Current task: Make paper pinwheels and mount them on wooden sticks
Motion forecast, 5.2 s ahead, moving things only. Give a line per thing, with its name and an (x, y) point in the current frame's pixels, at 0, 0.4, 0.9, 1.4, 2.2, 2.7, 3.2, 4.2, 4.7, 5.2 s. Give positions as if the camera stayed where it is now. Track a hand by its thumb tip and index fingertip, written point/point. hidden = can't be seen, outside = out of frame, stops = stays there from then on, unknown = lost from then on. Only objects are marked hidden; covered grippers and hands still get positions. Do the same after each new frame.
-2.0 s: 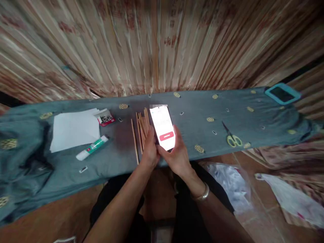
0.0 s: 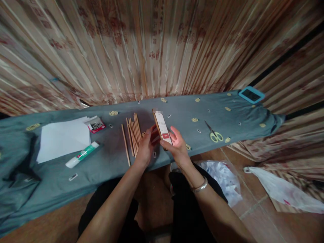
smartphone: (163, 128) (198, 116) (220, 117) (235, 118) hidden hidden (233, 122) stops
left hand: (149, 128)/(158, 127) (145, 128)/(152, 127) (139, 127)/(145, 127) (130, 127)/(138, 127) (128, 126)/(135, 127) (121, 128)/(129, 127) unknown
right hand: (160, 141)/(170, 127) (195, 128)/(203, 119) (215, 123)/(228, 119) (227, 123)/(243, 121) unknown

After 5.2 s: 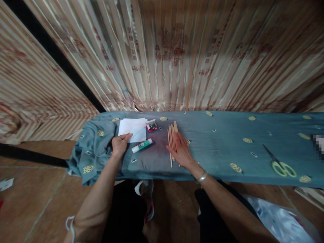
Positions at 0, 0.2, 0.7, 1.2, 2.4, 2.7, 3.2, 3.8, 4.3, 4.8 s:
white square paper sheet: (133, 130) (133, 130) (131, 128) (132, 129) (133, 130) (122, 126) (186, 127) (170, 120) (169, 119) (196, 130)
bunch of wooden sticks: (173, 142) (173, 142) (173, 142) (173, 142) (173, 142) (173, 142) (174, 146) (165, 140) (164, 144) (167, 139)
left hand: (132, 135)/(131, 137) (132, 135)/(131, 138) (122, 132)/(118, 132) (123, 130)/(118, 132) (136, 141)/(133, 141) (119, 134)/(115, 136) (175, 137)/(174, 135) (161, 127)/(160, 125) (160, 126)/(159, 123) (183, 138)/(185, 135)
right hand: (167, 146)/(173, 133) (167, 146)/(173, 133) (170, 144)/(177, 131) (172, 144)/(178, 132) (170, 146)/(175, 133) (171, 145)/(176, 133) (183, 141)/(186, 132) (156, 147)/(162, 131) (159, 150)/(165, 137) (183, 154)/(178, 153)

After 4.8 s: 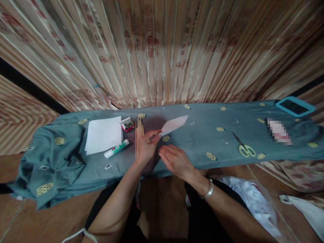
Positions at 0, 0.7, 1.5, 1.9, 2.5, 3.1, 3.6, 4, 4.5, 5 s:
white square paper sheet: (173, 126) (178, 146) (178, 146) (179, 145) (181, 139) (174, 145) stops
left hand: (160, 136)/(162, 133) (174, 160)/(176, 157) (171, 156)/(171, 146) (172, 157)/(175, 153) (170, 148)/(165, 129) (167, 157)/(170, 155) (163, 148)/(165, 138) (178, 167)/(178, 151) stops
right hand: (160, 153)/(156, 152) (184, 156)/(182, 157) (186, 147)/(183, 147) (188, 158)/(184, 149) (195, 150)/(190, 148) (189, 153)/(185, 153) (187, 148)/(186, 140) (187, 148)/(184, 143) (183, 149)/(184, 140) (192, 150)/(197, 139)

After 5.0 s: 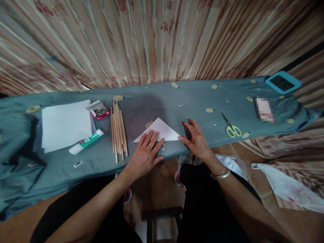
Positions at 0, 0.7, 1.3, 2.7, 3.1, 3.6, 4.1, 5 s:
white square paper sheet: (159, 131) (159, 131) (172, 118) (159, 135) (158, 132) stops
left hand: (162, 157)/(163, 140) (162, 155)/(164, 140) (156, 142)/(155, 124) (149, 146)/(149, 133) (162, 160)/(165, 144) (162, 159)/(162, 142) stops
right hand: (179, 136)/(184, 123) (174, 139)/(173, 130) (180, 136)/(176, 136) (168, 134)/(168, 128) (166, 131)/(166, 125) (166, 130)/(165, 125) (166, 129)/(165, 124) (164, 137)/(170, 121)

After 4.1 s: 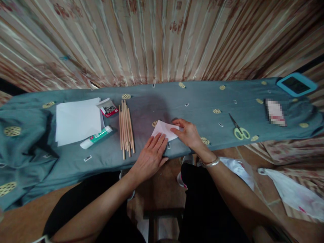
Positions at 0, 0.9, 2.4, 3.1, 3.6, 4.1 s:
white square paper sheet: (165, 130) (166, 130) (163, 135) (163, 136) (163, 136) (169, 119)
left hand: (167, 158)/(168, 140) (166, 158)/(168, 141) (144, 167)/(147, 154) (149, 151)/(152, 134) (158, 147)/(156, 128) (152, 127)/(150, 120)
right hand: (172, 129)/(171, 124) (170, 136)/(177, 121) (178, 142)/(172, 134) (175, 135)/(172, 123) (167, 135)/(165, 123) (182, 129)/(181, 129)

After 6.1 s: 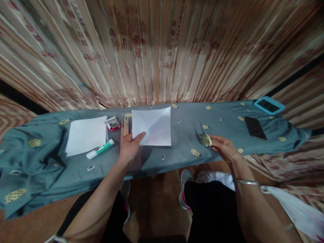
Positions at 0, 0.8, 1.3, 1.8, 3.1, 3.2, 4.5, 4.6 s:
white square paper sheet: (152, 127) (146, 127) (135, 124) (137, 123) (146, 126) (147, 127) (150, 129) (151, 130)
green-handled scissors: (206, 138) (159, 146) (171, 146) (169, 153) stops
left hand: (145, 133)/(144, 132) (136, 132)/(137, 135) (128, 130)/(127, 131) (132, 131)/(130, 129) (139, 133)/(138, 133) (139, 133)/(138, 133) (143, 136)/(141, 136) (142, 136)/(141, 136)
right hand: (206, 140)/(206, 139) (160, 150)/(159, 146) (173, 151)/(169, 147) (169, 160)/(161, 152) (167, 163)/(162, 156) stops

